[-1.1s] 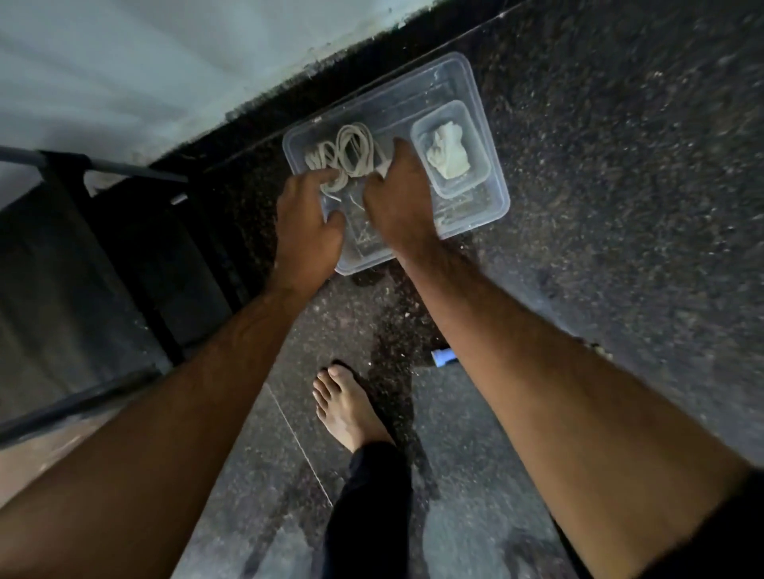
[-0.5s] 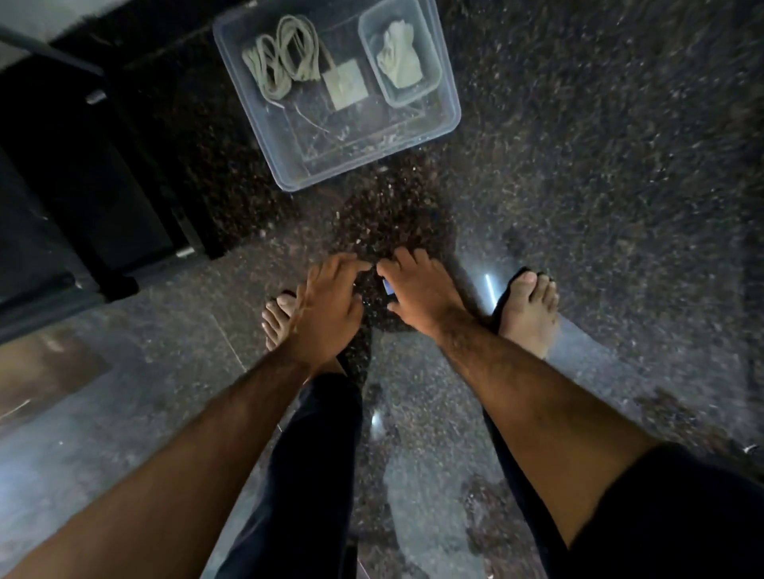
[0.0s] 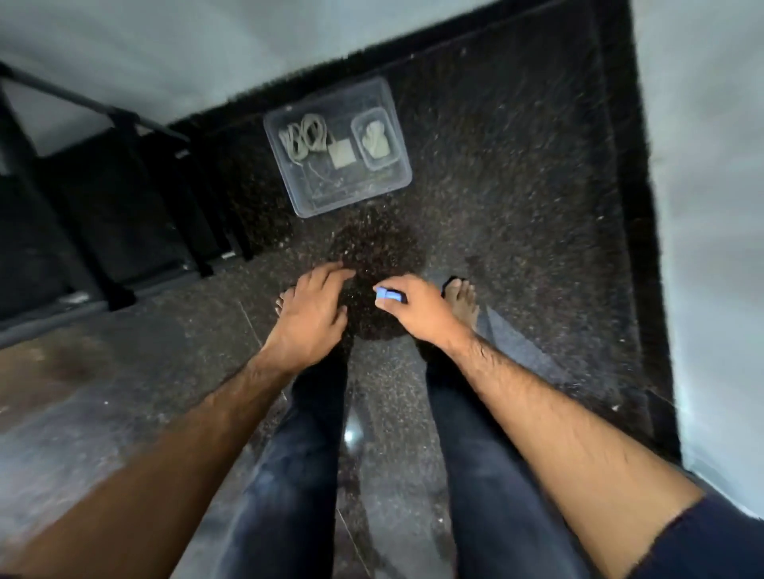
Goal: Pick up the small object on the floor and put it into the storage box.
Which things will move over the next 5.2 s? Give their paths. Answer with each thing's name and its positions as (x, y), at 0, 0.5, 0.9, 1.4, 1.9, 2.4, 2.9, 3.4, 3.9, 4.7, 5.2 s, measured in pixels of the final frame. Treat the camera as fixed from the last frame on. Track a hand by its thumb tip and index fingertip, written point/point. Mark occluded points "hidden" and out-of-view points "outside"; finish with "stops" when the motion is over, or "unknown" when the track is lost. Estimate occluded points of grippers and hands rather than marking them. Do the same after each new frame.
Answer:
small blue plastic cap: (389, 295) hidden hidden hidden hidden hidden hidden outside outside outside hidden

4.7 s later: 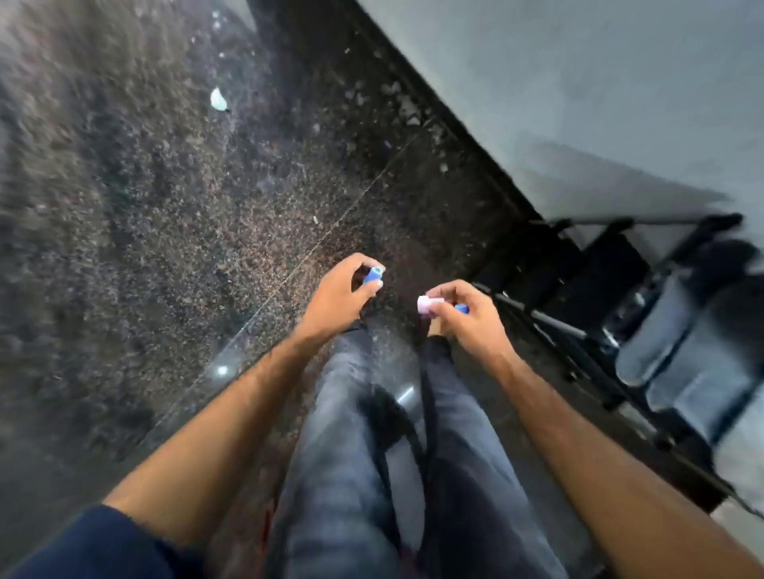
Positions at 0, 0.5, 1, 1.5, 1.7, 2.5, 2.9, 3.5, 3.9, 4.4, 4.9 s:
small blue plastic cap: (461, 309) (726, 511) outside outside outside (754, 533) (714, 493) (668, 446) (643, 421) (628, 409) (623, 411)
small pink plastic cap: (429, 304) (671, 468) outside outside outside (755, 528) (659, 437) (628, 411) stops
small blue plastic cap: (374, 276) (602, 418) outside outside outside (752, 522) (655, 431) (623, 407) stops
left hand: (374, 286)/(378, 274) (585, 430)/(603, 421) outside outside outside (750, 523)/(744, 515) (653, 432)/(648, 424) (623, 404)/(621, 397) (624, 404)/(627, 398) (621, 407)/(622, 404) (621, 407)/(623, 403)
right hand: (422, 302)/(426, 300) (668, 473)/(672, 465) outside outside outside (747, 522)/(748, 521) (655, 435)/(653, 432) (623, 409)/(622, 407) (646, 415)/(649, 418) (627, 410)/(626, 406) (626, 413)/(621, 408)

